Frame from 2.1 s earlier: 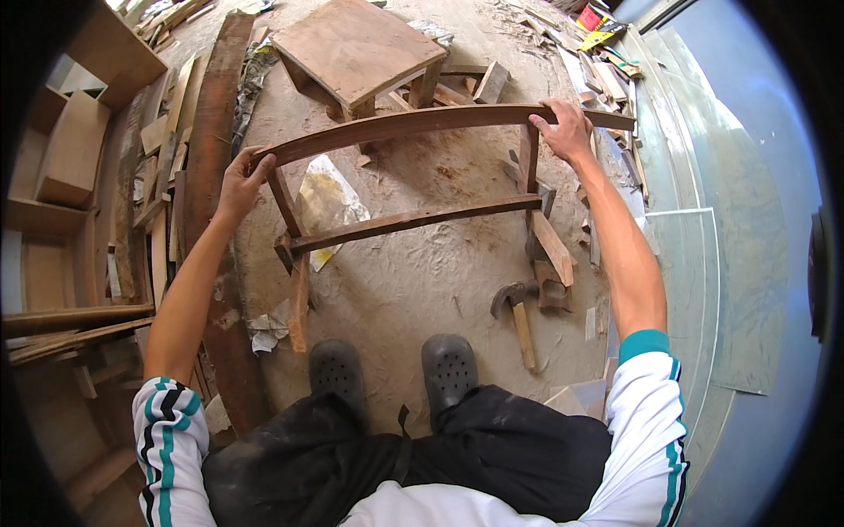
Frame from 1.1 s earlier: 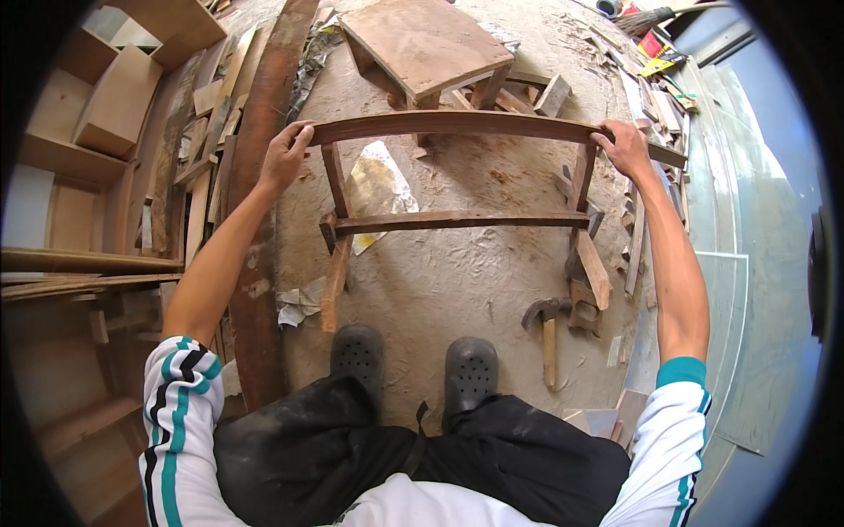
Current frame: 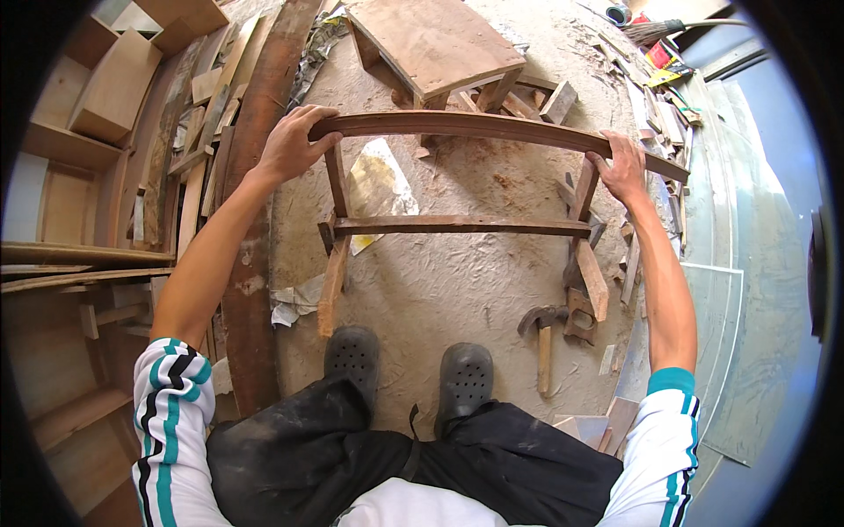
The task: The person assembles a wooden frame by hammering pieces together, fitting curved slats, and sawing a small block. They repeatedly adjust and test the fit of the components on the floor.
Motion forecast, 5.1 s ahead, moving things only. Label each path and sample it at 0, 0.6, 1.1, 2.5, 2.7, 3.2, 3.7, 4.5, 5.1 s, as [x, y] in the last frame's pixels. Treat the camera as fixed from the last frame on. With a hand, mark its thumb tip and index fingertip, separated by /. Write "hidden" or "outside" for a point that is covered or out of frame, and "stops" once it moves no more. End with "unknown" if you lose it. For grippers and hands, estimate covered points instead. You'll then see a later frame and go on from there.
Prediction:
long grooved wooden moulding slat: [491, 126] [498, 118] [490, 131] [516, 129] [510, 127] [488, 125] [486, 126] [493, 122] [493, 211]
left hand: [338, 135]/[336, 112] [341, 130]/[326, 120] [330, 141]/[326, 120] [352, 146]/[344, 108] [347, 151]/[339, 107] [313, 113]/[320, 127] [314, 117]/[331, 126] [323, 129]/[312, 118] [338, 204]/[333, 200]
right hand: [589, 154]/[604, 130] [606, 145]/[610, 133] [595, 162]/[603, 141] [577, 160]/[607, 130] [580, 159]/[606, 131] [586, 159]/[595, 128] [589, 156]/[595, 128] [606, 153]/[607, 133] [597, 210]/[617, 216]

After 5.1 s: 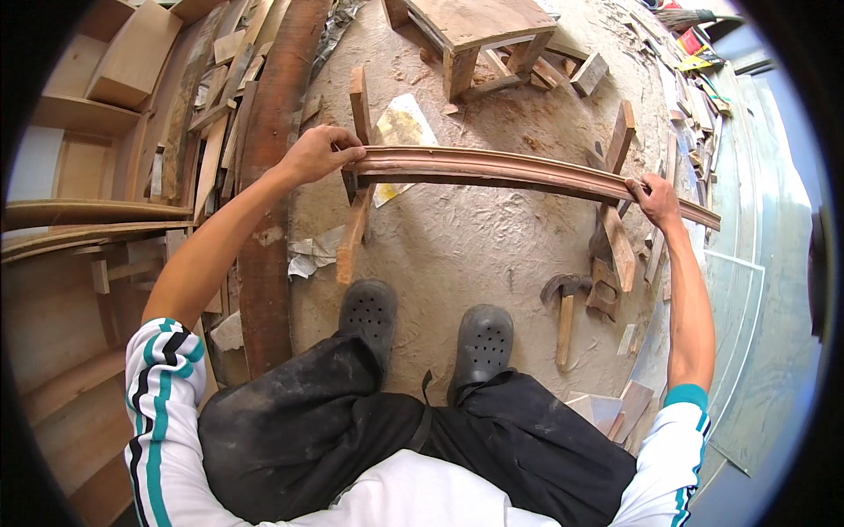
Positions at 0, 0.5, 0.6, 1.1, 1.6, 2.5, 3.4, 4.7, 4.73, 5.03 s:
long grooved wooden moulding slat: [521, 169] [530, 174] [533, 175] [533, 185] [550, 186] [566, 172] [555, 171] [526, 174] [525, 175] [546, 175]
left hand: [362, 153]/[357, 150] [360, 165]/[362, 160] [361, 167]/[363, 159] [356, 156]/[358, 148] [385, 194]/[394, 160] [401, 180]/[401, 143] [410, 186]/[405, 146] [365, 160]/[358, 152] [366, 162]/[358, 156] [370, 153]/[361, 154]
right hand: [626, 180]/[645, 190] [627, 186]/[650, 194] [626, 188]/[650, 196] [625, 188]/[654, 195] [616, 189]/[644, 200] [620, 164]/[636, 185] [630, 169]/[637, 181] [633, 170]/[642, 183] [633, 171]/[643, 181] [670, 196]/[681, 217]

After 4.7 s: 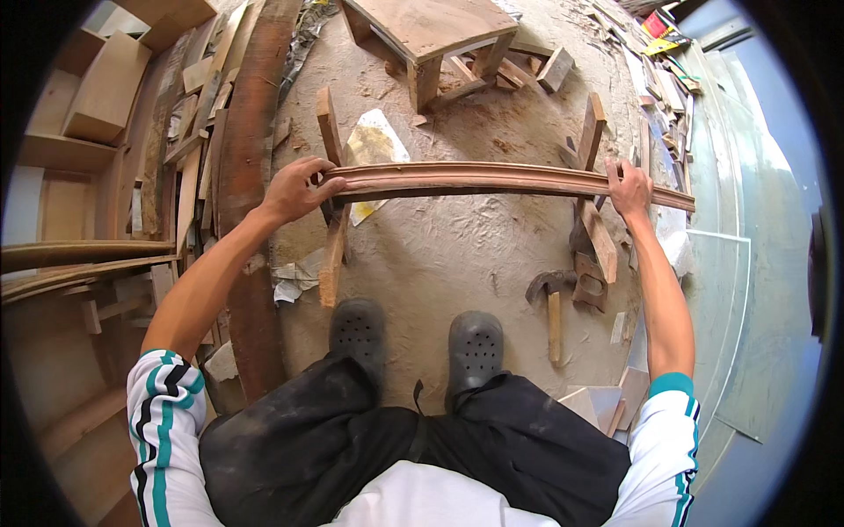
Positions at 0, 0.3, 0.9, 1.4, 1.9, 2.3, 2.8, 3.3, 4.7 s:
long grooved wooden moulding slat: [502, 175] [523, 173] [526, 154] [603, 103] [709, 41] [604, 83] [682, 136] [676, 169] [601, 170]
wooden frame with X-shaped ends: [463, 191] [463, 191] [463, 191] [463, 191] [463, 191] [467, 182] [426, 121] [466, 75] [405, 105]
left hand: [343, 177]/[334, 171] [346, 167]/[338, 168] [338, 161]/[335, 162] [329, 137]/[324, 139] [324, 122]/[321, 133] [341, 170]/[350, 193] [237, 52]/[251, 68] outside [209, 105]/outside
right hand: [611, 161]/[621, 170] [650, 181]/[663, 201] [664, 156]/[653, 155] unknown

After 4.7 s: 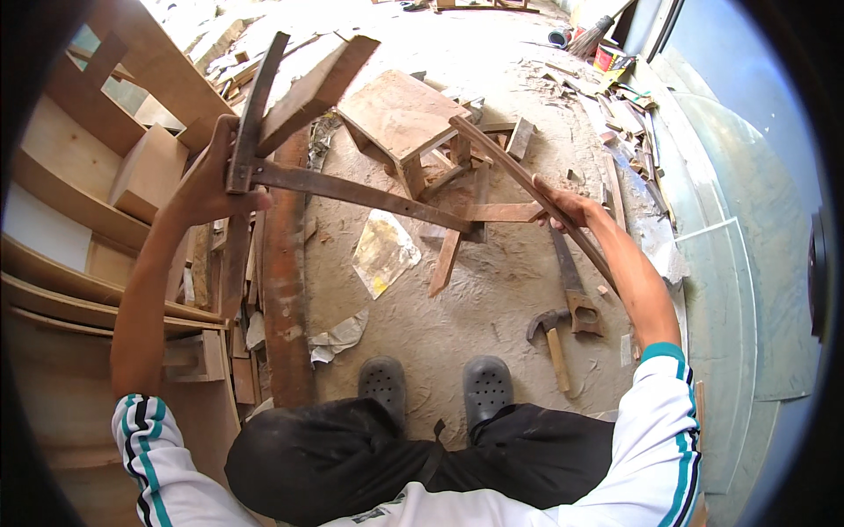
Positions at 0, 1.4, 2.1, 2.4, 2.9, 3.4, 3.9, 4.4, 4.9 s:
long grooved wooden moulding slat: [561, 213] [568, 148] [599, 246] [592, 315] [586, 355] [584, 355] [576, 358] [566, 360] [565, 344]
wooden frame with X-shaped ends: [369, 196] [402, 218] [420, 239] [416, 236] [421, 238] [428, 240] [437, 236] [442, 235] [429, 236]
left hand: [267, 202]/[247, 126] [473, 255]/[430, 235] [510, 282]/[485, 273] [469, 248]/[466, 255] [479, 275]/[479, 273] [491, 289]/[485, 274] [488, 287]/[479, 272] [485, 291]/[477, 280] [490, 290]/[481, 274]
right hand: [536, 178]/[540, 208] [551, 118]/[549, 146] [583, 228]/[605, 254] [577, 297]/[594, 323] [568, 339]/[587, 357] [557, 336]/[576, 353] [555, 337]/[572, 354] [537, 329]/[549, 346] [508, 309]/[516, 327]

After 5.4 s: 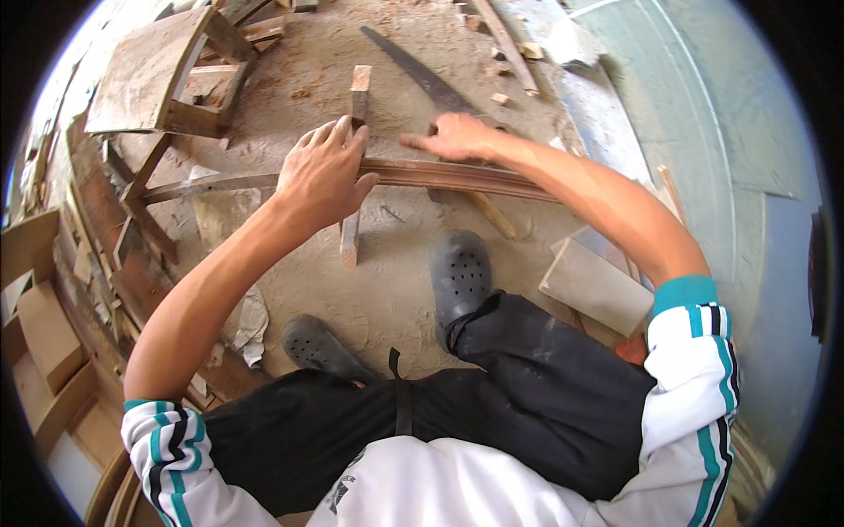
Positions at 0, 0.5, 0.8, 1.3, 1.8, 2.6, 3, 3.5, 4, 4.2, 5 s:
long grooved wooden moulding slat: [508, 183] [511, 184] [514, 185] [509, 185] [523, 186] [527, 183] [526, 181] [518, 178] [518, 176] [521, 178] [526, 175]
left hand: [371, 177]/[354, 128] [363, 251]/[334, 174] [346, 224]/[316, 160] [331, 212]/[325, 160] [327, 197]/[329, 156] [327, 171]/[334, 164] [329, 182]/[338, 146] [335, 212]/[342, 145] [321, 182]/[317, 156] [310, 174]/[306, 159] [306, 170]/[303, 167]
right hand: [399, 145]/[438, 147] [417, 203]/[397, 172] [393, 189]/[375, 173] [390, 183]/[374, 174] [394, 182]/[374, 147] [400, 192]/[379, 145] [437, 183]/[432, 138] [445, 177]/[440, 146] [441, 176]/[444, 154] [436, 184]/[444, 156] [458, 178]/[459, 150]

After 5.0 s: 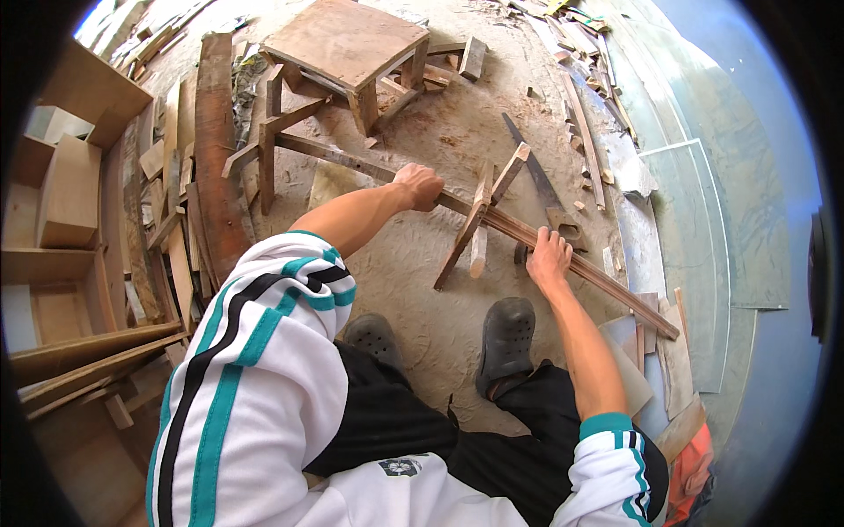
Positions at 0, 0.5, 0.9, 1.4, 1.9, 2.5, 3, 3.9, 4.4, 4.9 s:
long grooved wooden moulding slat: [583, 267] [619, 246] [607, 224] [574, 236] [578, 211] [580, 225] [598, 247] [602, 230] [616, 213] [616, 213]
wooden frame with X-shaped ends: [369, 167] [372, 168] [378, 99] [276, 124] [352, 180] [358, 199] [375, 181] [373, 181] [375, 182] [394, 174]
left hand: [428, 199]/[425, 196] [430, 199]/[426, 191] [436, 104]/[428, 96] [193, 15]/[176, 47] [172, 187]/[189, 207] [270, 211]/[275, 213] [305, 166]/[305, 171] [304, 163]/[314, 173] [454, 199]/[448, 213] [525, 207]/[493, 198]
right hand: [535, 255]/[543, 233] [582, 214]/[587, 200] [573, 214]/[573, 197] [528, 230]/[528, 224] [496, 141]/[449, 170] [480, 170]/[473, 170] [485, 205]/[485, 195] [567, 213]/[573, 213] [508, 188]/[511, 188] [498, 182]/[502, 185]

